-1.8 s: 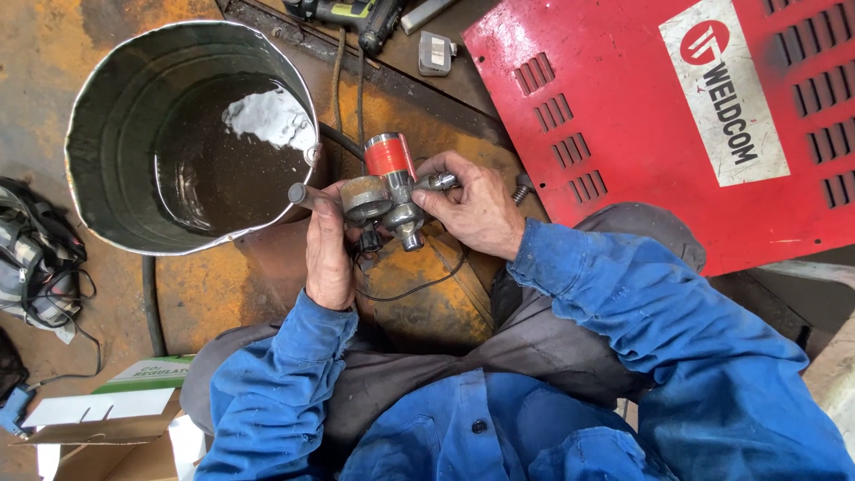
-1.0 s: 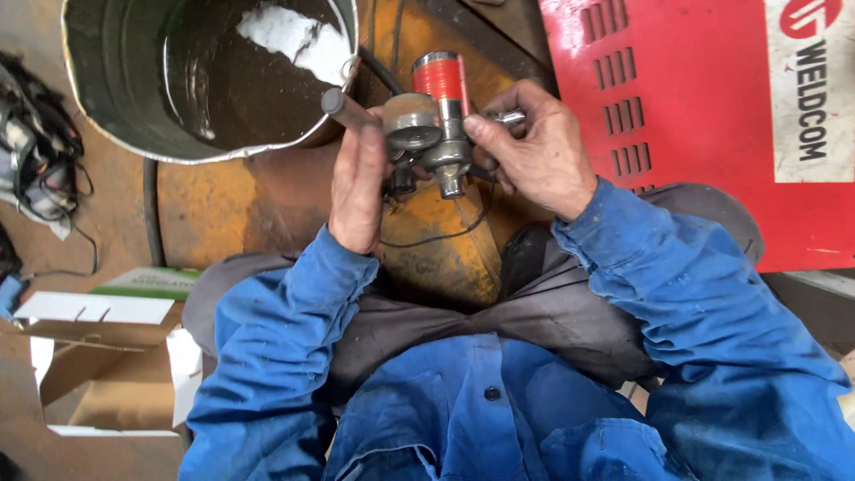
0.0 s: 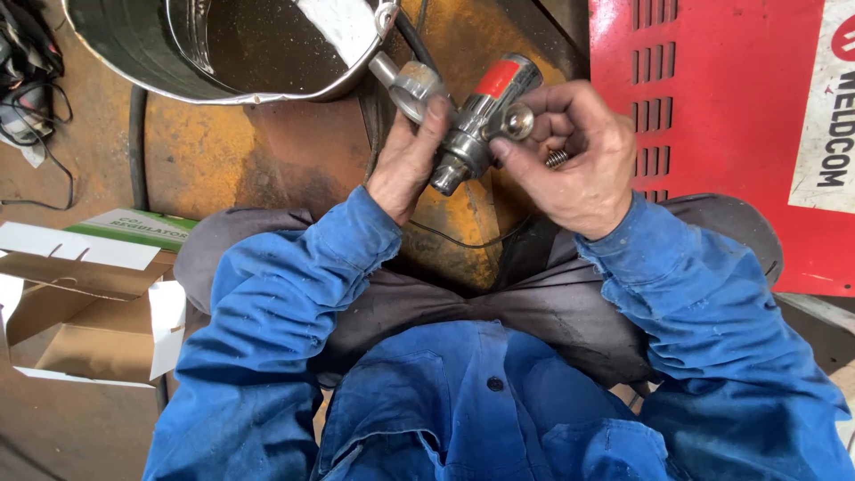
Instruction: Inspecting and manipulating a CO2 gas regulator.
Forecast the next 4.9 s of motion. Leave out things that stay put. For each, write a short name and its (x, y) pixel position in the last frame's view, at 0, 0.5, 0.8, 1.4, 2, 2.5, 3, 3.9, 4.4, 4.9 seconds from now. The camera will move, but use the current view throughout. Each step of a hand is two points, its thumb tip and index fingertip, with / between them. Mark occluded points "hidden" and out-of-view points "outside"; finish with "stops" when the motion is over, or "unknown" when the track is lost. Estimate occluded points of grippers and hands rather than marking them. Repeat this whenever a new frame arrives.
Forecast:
chrome CO2 regulator with red label: (472, 120) (465, 123) (462, 123) (458, 110) (455, 115) (459, 116) (460, 114) (466, 121) stops
left hand: (431, 111)/(436, 89) (443, 103)/(447, 89) (439, 105)/(441, 81) (427, 96)/(428, 71) (428, 98)/(429, 75) (429, 96)/(433, 79) (434, 97)/(431, 79) (430, 102)/(434, 85) stops
right hand: (503, 142)/(527, 107) (471, 182)/(479, 127) (461, 183)/(475, 130) (471, 172)/(488, 120) (466, 170)/(469, 119) (468, 173)/(472, 116) (469, 174)/(494, 120) (482, 175)/(475, 120) (480, 176)/(481, 124) (476, 176)/(488, 124)

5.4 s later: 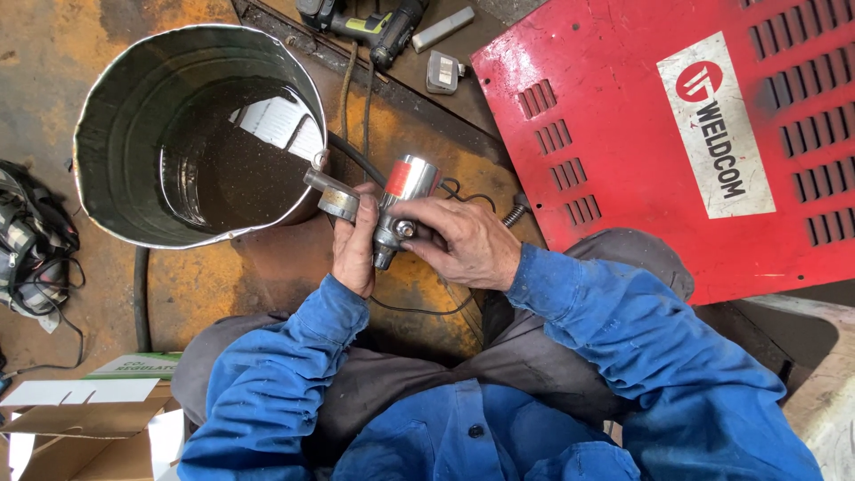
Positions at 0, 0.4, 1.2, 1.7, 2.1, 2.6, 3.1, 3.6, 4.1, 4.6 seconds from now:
chrome CO2 regulator with red label: (393, 210) (391, 211) (387, 217) (382, 219) stops
left hand: (362, 201)/(372, 187) (366, 203)/(374, 190) (364, 206)/(371, 193) (359, 208)/(366, 192) (361, 211)/(366, 197) (361, 213)/(368, 197) (360, 212)/(370, 197) (365, 212)/(369, 199) (361, 213)/(366, 197) (362, 214)/(379, 205)
right hand: (408, 251)/(394, 211) (406, 250)/(393, 214) (399, 256)/(396, 215) (391, 258)/(381, 221) (394, 262)/(384, 226) (395, 261)/(393, 222) (396, 260)/(396, 223) (398, 263)/(395, 222) (394, 261)/(390, 224) (396, 265)/(390, 218)

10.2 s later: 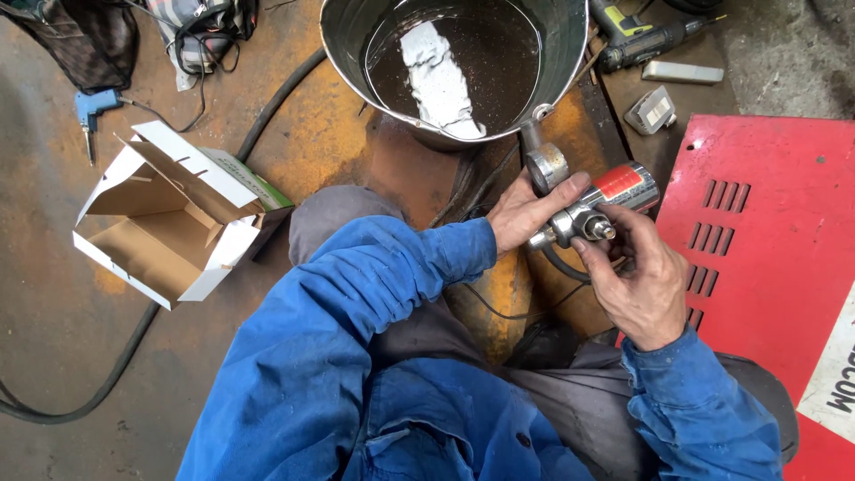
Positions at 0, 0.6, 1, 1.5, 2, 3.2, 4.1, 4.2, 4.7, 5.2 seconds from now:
right hand: (581, 246)/(605, 210) (583, 243)/(611, 209) (583, 244)/(611, 213) (594, 241)/(624, 213) (597, 243)/(627, 213) (583, 243)/(612, 208) (581, 246)/(615, 216) (580, 246)/(617, 217) (579, 245)/(612, 208) (583, 244)/(614, 209)

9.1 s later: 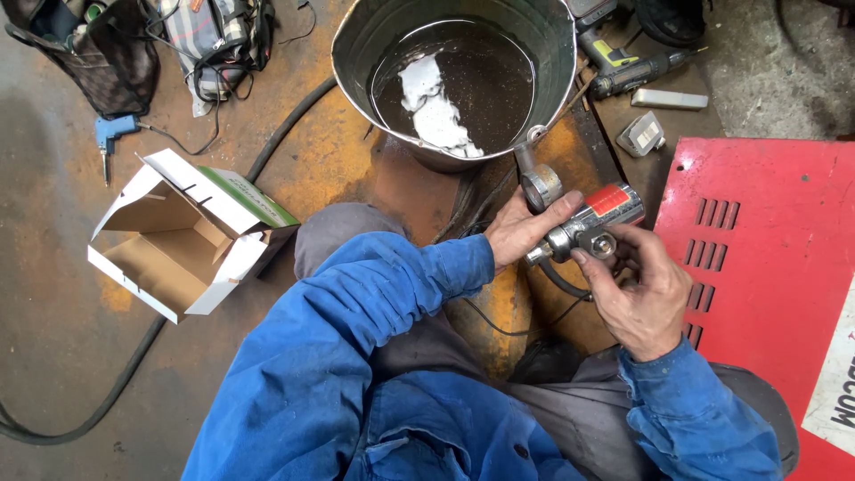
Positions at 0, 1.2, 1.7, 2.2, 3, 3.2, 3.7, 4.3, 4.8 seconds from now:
right hand: (581, 255)/(611, 230) (582, 257)/(611, 226) (581, 255)/(610, 226) (573, 256)/(600, 216) (575, 254)/(599, 216) (576, 255)/(604, 227) (576, 257)/(604, 223) (574, 258)/(594, 222) (579, 255)/(606, 224)

